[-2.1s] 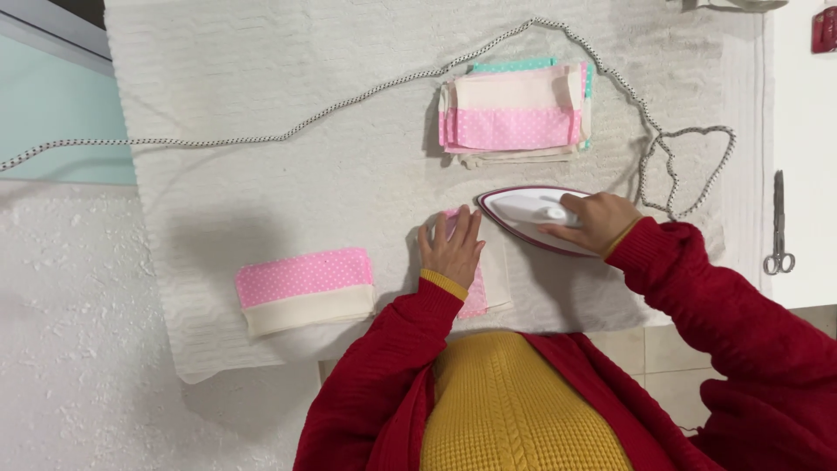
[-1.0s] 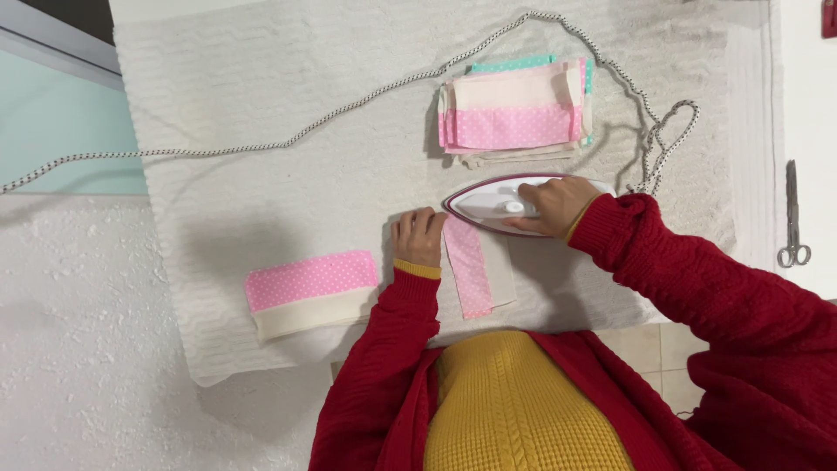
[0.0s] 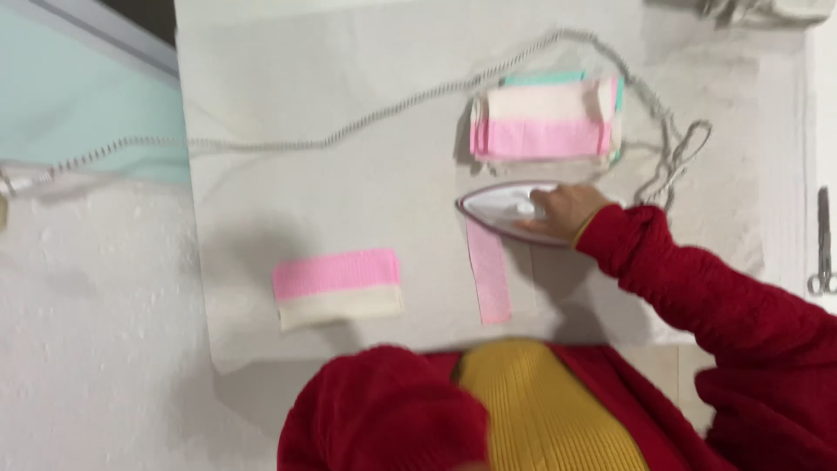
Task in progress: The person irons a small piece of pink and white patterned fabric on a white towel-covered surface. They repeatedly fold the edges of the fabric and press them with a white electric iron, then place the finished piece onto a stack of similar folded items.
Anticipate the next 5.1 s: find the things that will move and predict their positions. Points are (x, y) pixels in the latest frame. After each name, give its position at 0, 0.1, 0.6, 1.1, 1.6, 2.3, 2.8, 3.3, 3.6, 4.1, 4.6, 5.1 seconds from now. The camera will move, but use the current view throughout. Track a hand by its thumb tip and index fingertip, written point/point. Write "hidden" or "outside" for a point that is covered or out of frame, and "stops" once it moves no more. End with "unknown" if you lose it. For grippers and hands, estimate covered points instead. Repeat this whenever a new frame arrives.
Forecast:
white electric iron: (534, 211) (537, 216) (574, 222) (546, 215) (533, 206) (521, 200) (535, 206) (563, 213) (570, 217) (618, 233) (636, 233) (636, 233)
pink and white fabric piece: (502, 272) (502, 272) (499, 262) (499, 266) (505, 264) (505, 264) (505, 264) (505, 264) (505, 264) (507, 260) (531, 222) (533, 131)
left hand: (419, 457)/(427, 441) (421, 367)/(426, 334) (464, 220)/(470, 202) (464, 220)/(466, 214) (461, 224)/(464, 218) (444, 227)/(454, 222) (446, 227)/(457, 216) (454, 226)/(471, 213) (460, 224)/(476, 210) (498, 212)/(495, 203) (522, 200)/(523, 189) (473, 123)/(461, 102)
right hand: (521, 223)/(536, 199) (527, 230)/(543, 209) (563, 236)/(581, 212) (534, 231)/(556, 212) (515, 221)/(544, 206) (503, 217)/(530, 199) (519, 222)/(542, 203) (549, 224)/(571, 207) (557, 228)/(578, 211) (606, 241)/(636, 233) (535, 245)/(551, 186) (575, 128)/(591, 73)

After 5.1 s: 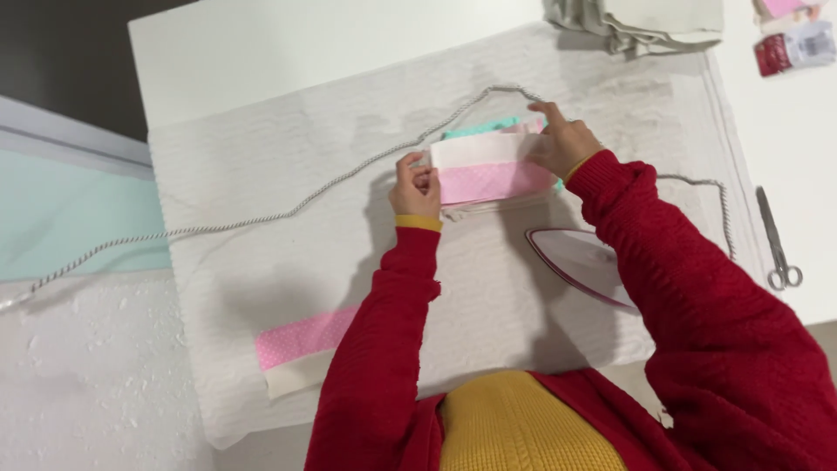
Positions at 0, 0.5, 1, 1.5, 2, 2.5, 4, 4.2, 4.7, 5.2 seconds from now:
pink and white fabric piece: (492, 167) (487, 142) stops
pink and white fabric piece: (309, 351) (309, 351) (303, 330) (373, 310) (504, 283) (504, 273) (503, 286) (506, 290) (505, 281) (506, 277)
left hand: (433, 171)/(419, 154) (386, 308)/(382, 308) (364, 318)/(353, 319) (387, 319)/(386, 315) (482, 245)/(485, 238) (484, 233)/(474, 214) (484, 273)/(470, 257) (488, 251)/(477, 228) (479, 244)/(477, 235) (469, 250)/(473, 240)
right hand: (530, 159)/(535, 108) (517, 257)/(519, 232) (498, 288)/(498, 267) (454, 314)/(446, 248) (520, 319)/(509, 293) (567, 274)/(570, 263) (531, 250)/(530, 231) (501, 243)/(494, 221) (493, 240)/(494, 232) (497, 244)/(497, 235)

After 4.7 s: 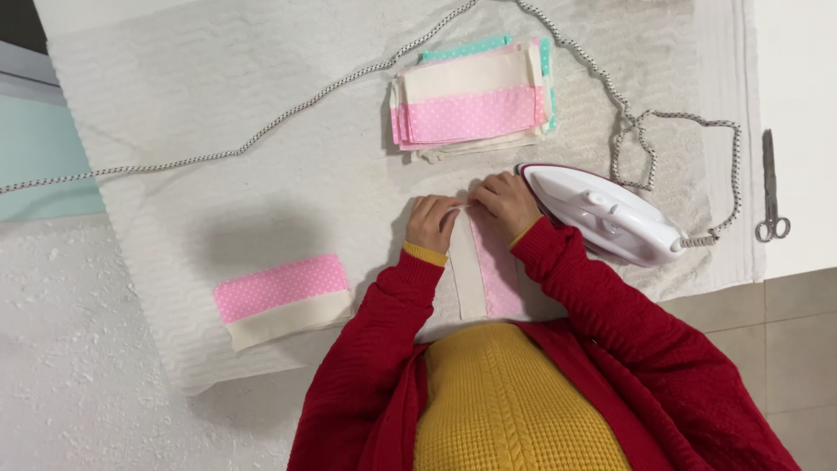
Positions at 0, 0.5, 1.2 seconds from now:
left hand: (457, 210)/(456, 201) (446, 218)/(451, 207) (436, 234)/(449, 209)

